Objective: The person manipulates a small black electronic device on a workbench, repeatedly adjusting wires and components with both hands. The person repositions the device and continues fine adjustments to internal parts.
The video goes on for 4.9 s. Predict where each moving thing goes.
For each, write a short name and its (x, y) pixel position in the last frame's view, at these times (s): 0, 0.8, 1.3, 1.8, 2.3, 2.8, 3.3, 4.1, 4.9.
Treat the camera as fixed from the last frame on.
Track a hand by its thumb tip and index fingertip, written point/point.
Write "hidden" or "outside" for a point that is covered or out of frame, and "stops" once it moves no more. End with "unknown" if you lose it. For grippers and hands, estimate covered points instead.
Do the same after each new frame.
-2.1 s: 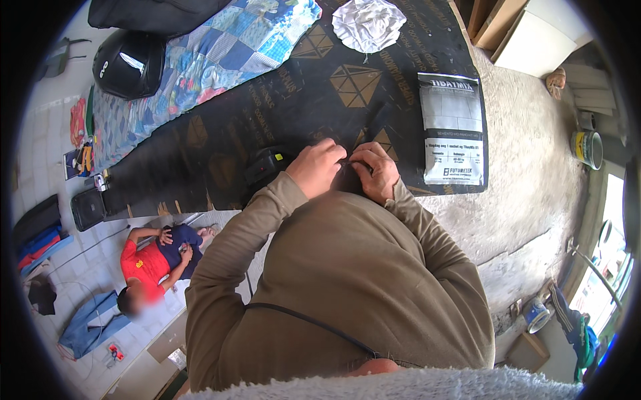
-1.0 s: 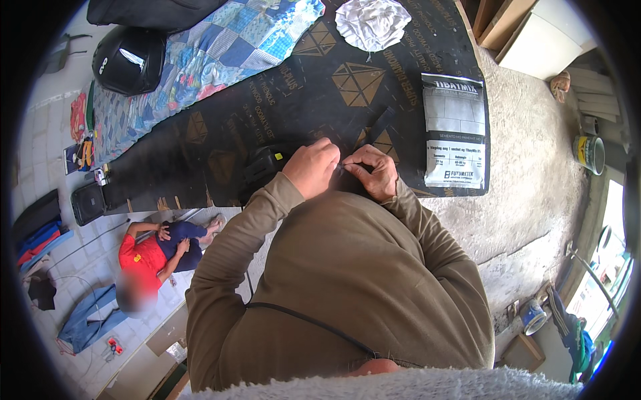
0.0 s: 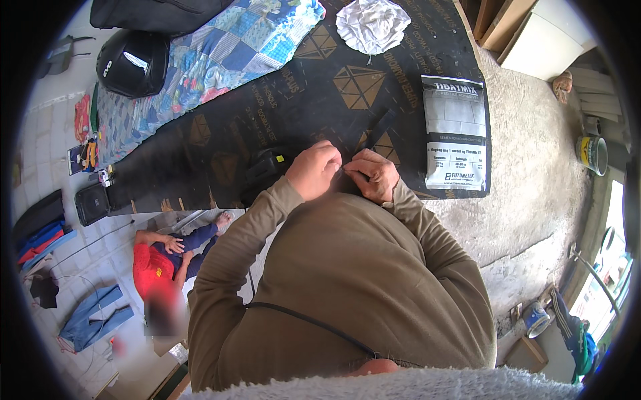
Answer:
right hand: (353, 174)/(349, 169) (352, 173)/(348, 167) (352, 173)/(349, 165) (352, 170)/(346, 163) (352, 167)/(347, 162) (348, 164)/(346, 160) (350, 165)/(347, 160) (348, 159)/(346, 155) (357, 164)/(351, 158)

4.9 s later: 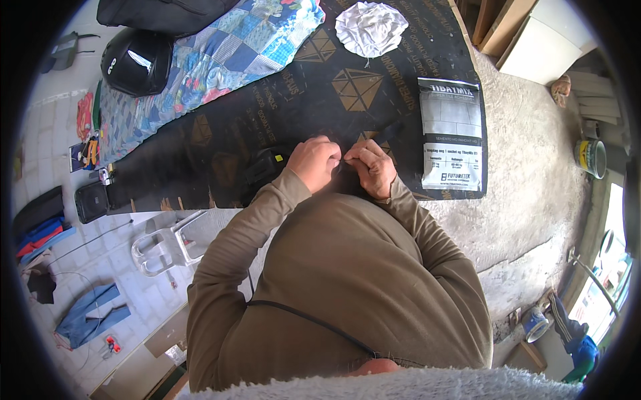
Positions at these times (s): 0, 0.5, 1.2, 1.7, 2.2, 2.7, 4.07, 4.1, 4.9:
left hand: (332, 161)/(335, 155) (332, 165)/(335, 160) (332, 160)/(339, 159) (338, 163)/(336, 157) (333, 153)/(337, 153) (330, 155)/(339, 147) (339, 166)/(336, 164) (339, 166)/(337, 164) (316, 150)/(313, 133)
right hand: (354, 161)/(348, 156) (355, 161)/(350, 158) (355, 162)/(352, 158) (349, 157)/(344, 164) (350, 151)/(345, 153) (350, 149)/(343, 157) (352, 152)/(351, 149) (351, 149)/(350, 146) (325, 126)/(322, 125)

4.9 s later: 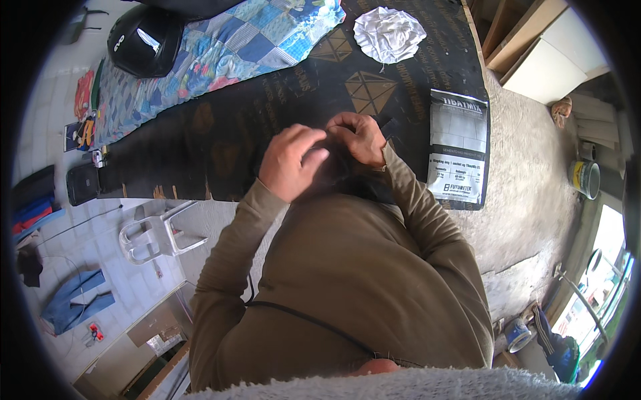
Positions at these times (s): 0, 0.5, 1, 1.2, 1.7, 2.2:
black pouch with strap and yellow tag: (330, 168) (327, 173) (326, 173) (326, 176) (314, 176) (310, 171)
left hand: (326, 154)/(325, 137) (311, 144)/(314, 137) (308, 172)/(315, 164) (316, 171)/(319, 165) (308, 184)/(321, 162) (287, 182)/(283, 147)
right hand: (335, 130)/(331, 129) (359, 150)/(354, 145) (370, 155)/(366, 148) (368, 153)/(365, 147) (364, 147)/(366, 143) (354, 156)/(359, 152)

